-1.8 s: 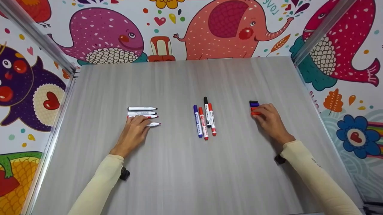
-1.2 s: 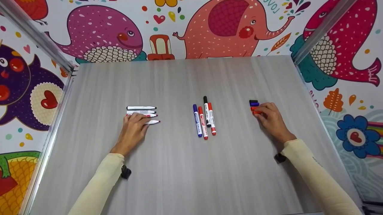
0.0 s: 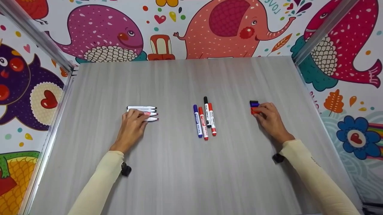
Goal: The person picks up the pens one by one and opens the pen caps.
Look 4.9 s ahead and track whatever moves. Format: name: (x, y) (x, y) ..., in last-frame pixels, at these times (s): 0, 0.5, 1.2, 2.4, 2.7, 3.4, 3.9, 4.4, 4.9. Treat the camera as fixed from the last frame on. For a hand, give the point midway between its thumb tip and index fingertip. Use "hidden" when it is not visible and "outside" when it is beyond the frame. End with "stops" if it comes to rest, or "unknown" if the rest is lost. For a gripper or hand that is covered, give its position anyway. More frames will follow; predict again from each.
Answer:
left hand: (148, 121) (148, 121) (152, 121) (173, 131) (180, 132) (190, 133) (195, 133) stops
right hand: (254, 116) (254, 115) (247, 116) (224, 115) (218, 116) (210, 116) (204, 115) (200, 115) (198, 114)

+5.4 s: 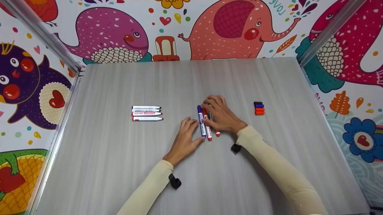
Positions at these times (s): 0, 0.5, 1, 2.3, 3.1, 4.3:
blue marker cap: (199, 109) (199, 109) (199, 109) (209, 107) (213, 114) (214, 124)
left hand: (202, 133) (203, 132) (203, 131) (198, 125) (201, 124) (204, 128)
right hand: (201, 116) (198, 115) (197, 115) (206, 110) (211, 117) (207, 129)

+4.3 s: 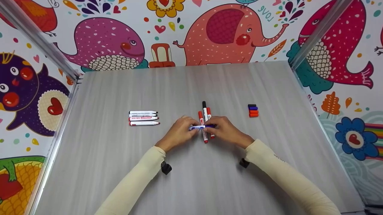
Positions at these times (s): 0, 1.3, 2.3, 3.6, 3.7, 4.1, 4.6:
blue and white marker: (197, 127) (201, 128) (200, 127) (180, 127) (178, 128) (170, 131) (159, 131)
blue marker cap: (209, 126) (213, 125) (210, 126) (230, 119) (231, 119) (237, 120) (241, 122)
left hand: (199, 131) (205, 131) (202, 129) (182, 132) (180, 132) (171, 134) (161, 135)
right hand: (203, 132) (207, 131) (207, 129) (227, 124) (228, 124) (234, 125) (239, 127)

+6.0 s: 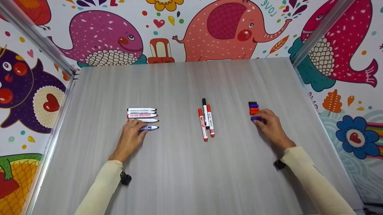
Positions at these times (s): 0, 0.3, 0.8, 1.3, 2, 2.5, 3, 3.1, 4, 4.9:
left hand: (147, 131) (146, 130) (145, 128) (145, 128) (146, 126) (149, 128) (159, 128) (161, 129) (176, 132) (193, 134)
right hand: (253, 122) (253, 121) (254, 120) (254, 120) (254, 119) (253, 119) (246, 119) (244, 119) (228, 119) (214, 118)

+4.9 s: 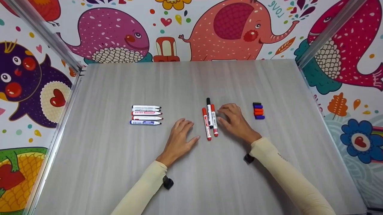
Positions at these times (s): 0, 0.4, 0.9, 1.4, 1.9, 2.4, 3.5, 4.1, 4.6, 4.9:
white marker with red cap: (206, 124) (206, 124) (206, 124) (206, 124) (206, 124) (205, 125) (202, 123) (212, 143) (216, 145) (216, 145)
left hand: (196, 133) (201, 134) (204, 134) (207, 133) (207, 133) (207, 133) (199, 131) (203, 131) (210, 142) (215, 150)
right hand: (218, 118) (212, 118) (208, 118) (206, 116) (202, 116) (200, 116) (208, 115) (209, 124) (214, 126) (216, 129)

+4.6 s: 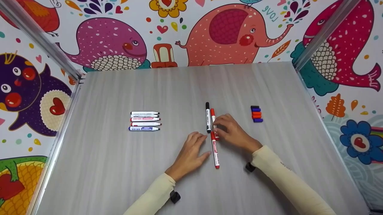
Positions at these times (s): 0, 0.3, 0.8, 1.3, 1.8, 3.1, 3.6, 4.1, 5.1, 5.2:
white marker with red cap: (215, 150) (215, 150) (215, 150) (215, 150) (213, 148) (205, 130) (205, 126) (204, 123) stops
left hand: (209, 146) (214, 155) (218, 159) (217, 159) (216, 157) (205, 136) (204, 131) (203, 128) stops

